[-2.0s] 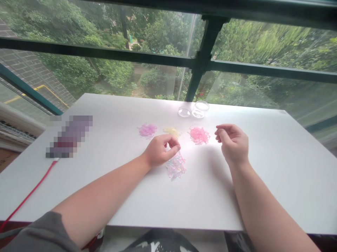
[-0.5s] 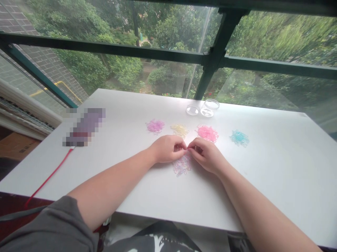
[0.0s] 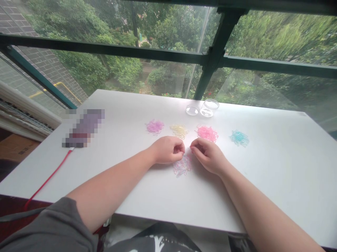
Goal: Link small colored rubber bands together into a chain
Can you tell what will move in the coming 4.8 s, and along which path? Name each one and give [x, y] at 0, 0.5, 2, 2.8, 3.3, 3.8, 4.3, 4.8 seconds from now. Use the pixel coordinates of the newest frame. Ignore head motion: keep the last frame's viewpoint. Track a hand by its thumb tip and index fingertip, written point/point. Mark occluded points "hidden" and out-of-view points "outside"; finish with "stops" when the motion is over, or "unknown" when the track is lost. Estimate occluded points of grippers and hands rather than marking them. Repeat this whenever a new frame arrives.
left hand: [180, 154]/[182, 155] [188, 153]/[186, 151] [185, 149]/[187, 149] [185, 150]/[184, 151] [184, 153]/[185, 155] [184, 152]/[184, 154] [186, 156]/[187, 158] [185, 149]/[185, 151]
right hand: [194, 149]/[192, 151] [193, 150]/[191, 151] [192, 150]/[193, 153] [190, 156]/[191, 155] [192, 151]/[194, 154] stops

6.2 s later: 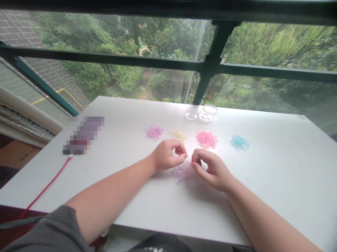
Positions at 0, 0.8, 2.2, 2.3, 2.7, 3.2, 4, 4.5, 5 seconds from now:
left hand: [184, 155]/[184, 156] [186, 160]/[184, 160] [183, 161]/[185, 161] [183, 161]/[185, 161] [184, 157]/[185, 158] [184, 160]/[184, 160] [187, 162]/[184, 162] [185, 166]/[182, 166] [184, 167]/[181, 167]
right hand: [195, 168]/[198, 170] [195, 165]/[198, 166] [195, 163]/[200, 166] [195, 163]/[200, 166] [193, 166]/[198, 169] [192, 167]/[198, 169] [196, 162]/[201, 165] [199, 157]/[203, 159] [198, 156]/[201, 158]

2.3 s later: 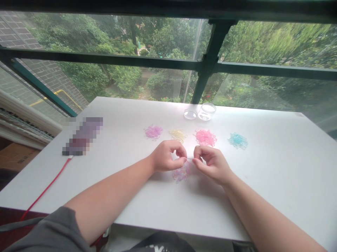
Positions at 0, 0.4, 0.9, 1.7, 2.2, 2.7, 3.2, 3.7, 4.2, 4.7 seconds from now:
left hand: [183, 160]/[185, 160] [183, 155]/[184, 157] [184, 159]/[184, 159] [186, 161]/[183, 161] [184, 165]/[182, 165] [183, 166]/[181, 166] [186, 168]/[183, 169] [185, 158]/[183, 159] [182, 152]/[180, 154] [184, 158]/[182, 158]
right hand: [194, 162]/[200, 164] [192, 165]/[198, 167] [192, 165]/[197, 168] [196, 160]/[200, 163] [199, 155]/[202, 158] [197, 155]/[200, 157] [196, 156]/[198, 158] [193, 163]/[197, 165] [193, 166]/[198, 168] [189, 166]/[194, 170]

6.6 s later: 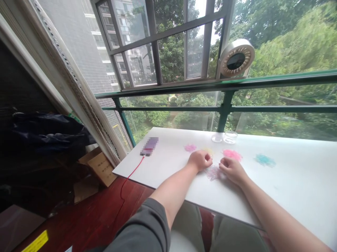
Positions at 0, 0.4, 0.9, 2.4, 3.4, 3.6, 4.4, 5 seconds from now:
left hand: [211, 161]/[209, 161] [212, 162]/[210, 162] [214, 164]/[212, 164] [211, 159]/[211, 160] [193, 146]/[193, 147] [188, 145]/[189, 146] [187, 147]/[190, 146] [186, 145]/[191, 147]

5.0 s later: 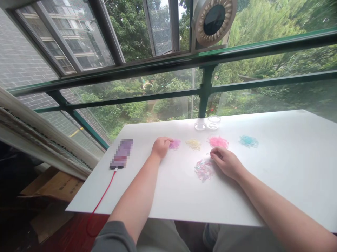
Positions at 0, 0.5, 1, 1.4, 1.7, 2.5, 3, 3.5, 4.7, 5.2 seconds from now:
small purple rubber band: hidden [172, 140] [171, 138] [204, 150] [202, 149] [200, 151] [200, 151] [202, 151] [202, 154] [202, 156]
left hand: [168, 142]/[174, 143] [167, 138]/[172, 137] [171, 139]/[171, 136] [203, 152]/[204, 151] [201, 149]/[201, 150] [200, 153]/[199, 154] [199, 152]/[198, 155] [198, 151]/[199, 152] [201, 156]/[198, 156] [201, 158]/[197, 158]
right hand: [213, 155]/[211, 157] [213, 156]/[211, 156] [212, 156]/[211, 156] [207, 151]/[207, 152] [204, 149]/[203, 149] [202, 154]/[201, 151] [204, 153]/[204, 154] [205, 152]/[205, 153] [206, 155]/[206, 155] [205, 156]/[207, 156]

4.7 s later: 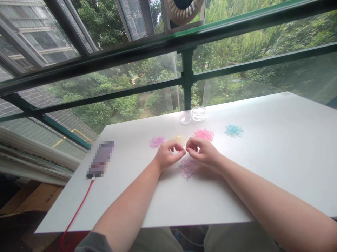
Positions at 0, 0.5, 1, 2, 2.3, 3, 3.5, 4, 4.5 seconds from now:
right hand: [189, 151]/[190, 152] [189, 152]/[191, 153] [190, 150]/[192, 150] [188, 150]/[190, 151] [189, 153]/[191, 154] [191, 155]/[193, 155] stops

